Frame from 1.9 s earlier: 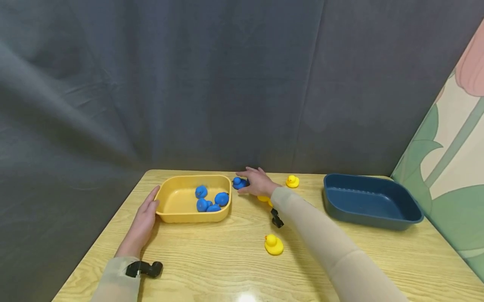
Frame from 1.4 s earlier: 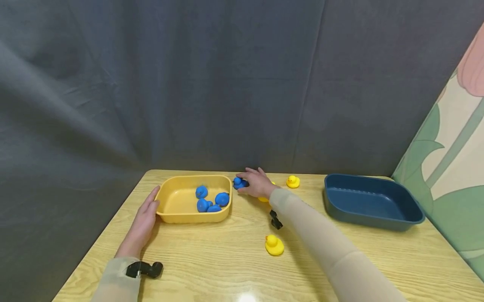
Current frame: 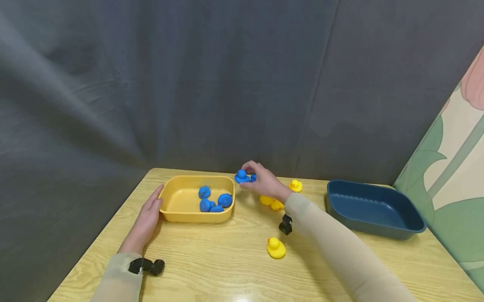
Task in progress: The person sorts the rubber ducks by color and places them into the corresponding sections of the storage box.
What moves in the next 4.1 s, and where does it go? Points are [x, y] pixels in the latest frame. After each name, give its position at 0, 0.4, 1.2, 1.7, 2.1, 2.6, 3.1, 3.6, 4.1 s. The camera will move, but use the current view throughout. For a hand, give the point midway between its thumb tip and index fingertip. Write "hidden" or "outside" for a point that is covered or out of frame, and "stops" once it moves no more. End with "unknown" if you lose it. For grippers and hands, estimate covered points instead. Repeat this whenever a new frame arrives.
blue rubber duck: [242, 177] [234, 175] [227, 178] [223, 183] [218, 190] stops
right hand: [247, 178] [239, 177] [233, 181] [228, 185] [231, 179] [245, 171] [257, 169] [262, 174] [261, 178]

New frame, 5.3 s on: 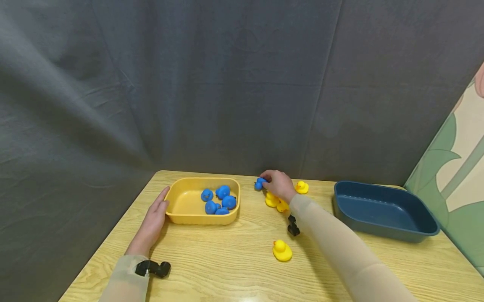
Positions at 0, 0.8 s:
blue rubber duck: [260, 184] [249, 172]
right hand: [267, 181] [256, 171]

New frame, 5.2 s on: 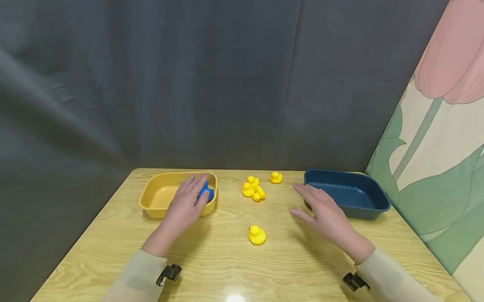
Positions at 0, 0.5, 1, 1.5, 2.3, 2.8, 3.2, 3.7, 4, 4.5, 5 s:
dark blue plastic tray: [346, 194] [346, 194] [346, 194] [346, 194] [346, 194] [343, 194] [336, 197] [330, 198] stops
yellow rubber duck: [256, 236] [256, 236] [256, 236] [256, 236] [256, 236] [257, 235] [256, 235] [255, 232] [254, 224] [259, 211] [266, 201]
left hand: [213, 183] [241, 192] [257, 206] [267, 222] [267, 229] [266, 231] [265, 236] [265, 232] [264, 224] [268, 211] [275, 201]
right hand: [298, 199] [324, 203] [348, 201] [369, 201] [385, 192] [381, 194] [373, 196] [366, 197] unknown

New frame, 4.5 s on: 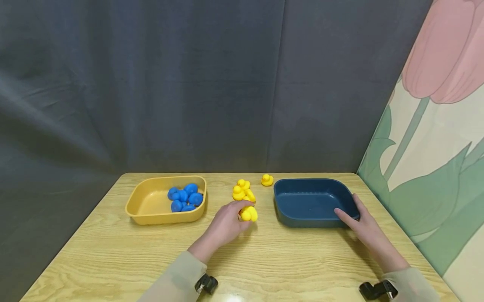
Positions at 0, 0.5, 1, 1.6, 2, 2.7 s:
yellow rubber duck: [249, 215] [256, 204] [272, 198] [286, 198] [289, 210] [299, 203]
left hand: [258, 214] [265, 204] [282, 198] [295, 198] [298, 196] [266, 190]

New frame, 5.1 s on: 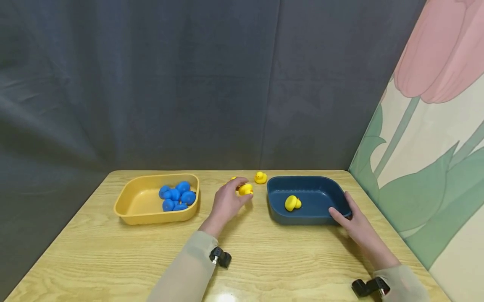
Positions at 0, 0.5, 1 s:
yellow rubber duck: [245, 190] [253, 185] [268, 186]
left hand: [256, 188] [263, 185] [278, 186]

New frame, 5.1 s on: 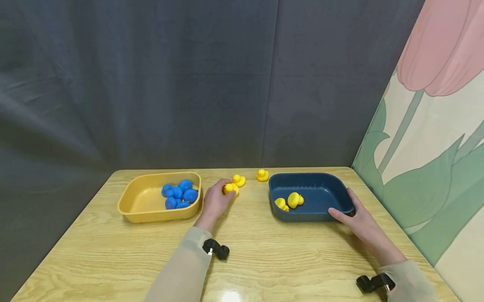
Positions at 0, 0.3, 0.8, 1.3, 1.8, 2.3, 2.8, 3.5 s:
yellow rubber duck: [231, 189] [231, 186] [233, 183] [235, 180] [241, 181] [251, 180] [265, 181] [281, 184]
left hand: [239, 186] [238, 183] [241, 182] [243, 178] [250, 179] [260, 179] [275, 180] [291, 181]

